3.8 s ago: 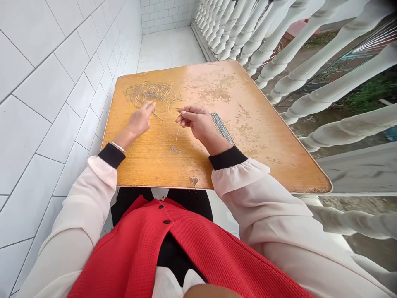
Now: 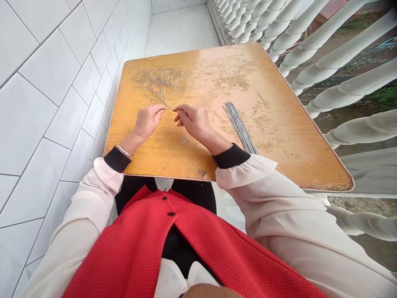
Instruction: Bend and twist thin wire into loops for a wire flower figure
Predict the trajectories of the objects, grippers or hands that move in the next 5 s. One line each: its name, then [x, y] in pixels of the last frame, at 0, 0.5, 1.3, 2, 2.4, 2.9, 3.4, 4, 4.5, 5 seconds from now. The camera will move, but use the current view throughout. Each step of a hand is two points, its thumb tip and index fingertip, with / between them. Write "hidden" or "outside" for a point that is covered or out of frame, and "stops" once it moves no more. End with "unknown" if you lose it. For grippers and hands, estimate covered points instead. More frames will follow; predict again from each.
left hand: [163, 110]/[166, 113] [160, 116]/[164, 113] [153, 112]/[157, 112] [150, 110]/[154, 109] [148, 110]/[151, 110] [151, 112]/[155, 112] [151, 112]/[155, 111] [154, 110]/[157, 113] stops
right hand: [174, 108]/[171, 113] [178, 106]/[174, 110] [179, 108]/[176, 111] [182, 109]/[180, 112] [187, 112]/[183, 115] [182, 107]/[181, 114] [181, 111]/[179, 112] [181, 115]/[176, 117] [179, 115]/[177, 119] [176, 116]/[173, 120]

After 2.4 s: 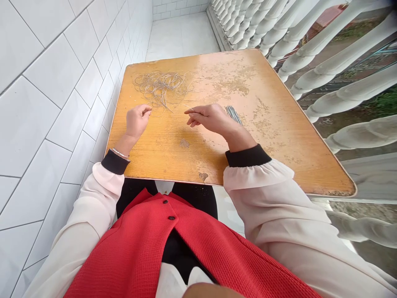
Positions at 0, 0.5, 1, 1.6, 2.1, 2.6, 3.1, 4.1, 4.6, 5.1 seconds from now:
thin silver wire: [169, 111] [170, 112] [169, 111] [168, 115] [168, 115] [167, 117] [169, 111] [176, 110] [172, 112] [175, 131]
left hand: [149, 113]/[152, 113] [152, 115]/[156, 115] [152, 115]/[156, 114] [155, 113]/[158, 116] [154, 116]/[157, 119] [156, 114]/[157, 117] [157, 107]/[160, 102] [164, 109]/[171, 114] [156, 106]/[168, 114] [164, 103]/[166, 128]
right hand: [188, 116]/[184, 118] [183, 111]/[182, 117] [182, 114]/[180, 116] [181, 119]/[177, 120] [180, 118]/[178, 122] [177, 120]/[174, 123] [175, 114]/[179, 117] [185, 104]/[186, 106] [184, 106]/[188, 107] [181, 103]/[183, 112]

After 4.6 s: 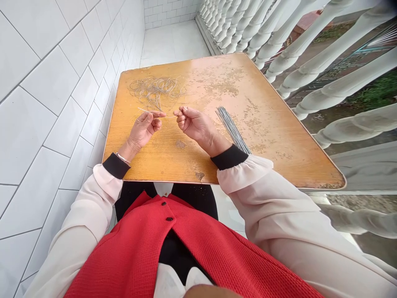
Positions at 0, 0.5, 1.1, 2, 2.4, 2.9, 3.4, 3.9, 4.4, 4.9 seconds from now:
thin silver wire: [166, 115] [170, 133] [172, 128] [169, 137] [168, 130] [170, 124] [164, 120] [164, 120] [166, 121] [167, 116]
left hand: [151, 110]/[163, 117] [158, 107]/[162, 131] [162, 112]/[164, 121] [173, 138]/[163, 142] [176, 130]/[167, 137] [167, 126]/[169, 127] [161, 120]/[162, 122] [162, 124]/[165, 126] [163, 120]/[165, 111] [154, 118]/[156, 115]
right hand: [178, 109]/[181, 110] [174, 106]/[176, 115] [182, 101]/[182, 108] [162, 121]/[166, 126] [163, 124]/[164, 124] [171, 113]/[173, 116] [163, 116]/[166, 124] [165, 117]/[167, 123] [169, 122]/[168, 128] [174, 119]/[172, 123]

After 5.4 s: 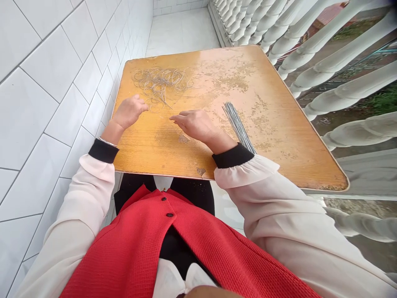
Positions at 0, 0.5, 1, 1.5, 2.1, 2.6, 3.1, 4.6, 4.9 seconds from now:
thin silver wire: [164, 116] [176, 110] [178, 116] [173, 111] [169, 116] [170, 117] [173, 114] stops
left hand: [142, 107]/[144, 113] [164, 111]/[163, 108] [178, 120]/[177, 120] [171, 109]/[168, 114] [168, 114]/[168, 117] [169, 115]/[168, 119] [170, 115]/[168, 118] [170, 112]/[170, 117] [173, 118]/[173, 119]
right hand: [177, 121]/[171, 121] [181, 112]/[175, 111] [179, 113]/[176, 112] [177, 108]/[175, 113] [169, 118]/[169, 120] [169, 116]/[172, 122] [173, 110]/[175, 119] [173, 108]/[175, 116] [175, 108]/[177, 112]

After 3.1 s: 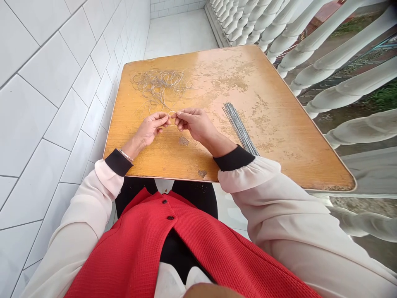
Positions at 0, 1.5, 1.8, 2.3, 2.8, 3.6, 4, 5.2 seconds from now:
thin silver wire: [172, 116] [171, 115] [173, 117] [174, 119] [172, 116] [164, 131] stops
left hand: [170, 117]/[167, 120] [169, 114]/[170, 119] [173, 120]/[172, 121] [174, 121]/[175, 125] [169, 116]/[170, 120] [161, 105]/[163, 109] [160, 104]/[160, 113] [156, 104]/[155, 112]
right hand: [172, 112]/[174, 120] [172, 110]/[174, 118] [174, 109]/[176, 114] [173, 110]/[175, 117] [172, 110]/[175, 117] [164, 131]/[168, 134] [169, 130]/[168, 134] [166, 128]/[168, 132]

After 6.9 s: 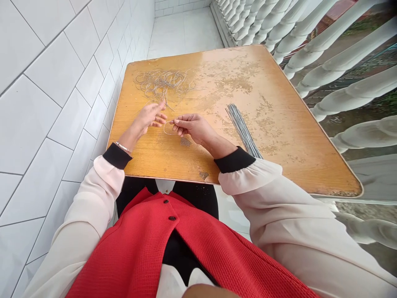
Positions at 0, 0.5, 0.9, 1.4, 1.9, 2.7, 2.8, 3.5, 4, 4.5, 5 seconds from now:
thin silver wire: [166, 125] [172, 121] [174, 118] [174, 119] [174, 118] [174, 117] [174, 117] [174, 112] [174, 117] [173, 118] [166, 128]
left hand: [167, 98]/[166, 111] [175, 114]/[170, 124] [173, 116]/[171, 123] [172, 119]/[171, 123] [170, 117]/[172, 121] [171, 118]/[174, 120] [171, 117]/[174, 120] [166, 108]/[172, 115] [168, 119]/[170, 121] [169, 119]/[170, 122] [157, 108]/[159, 109]
right hand: [167, 121]/[173, 127] [171, 118]/[176, 123] [173, 116]/[176, 120] [170, 120]/[177, 124] [170, 116]/[178, 122] [170, 115]/[178, 120] [170, 115]/[178, 119] [175, 111]/[182, 115] [172, 117]/[180, 120] [171, 118]/[179, 122] [169, 128]/[175, 129]

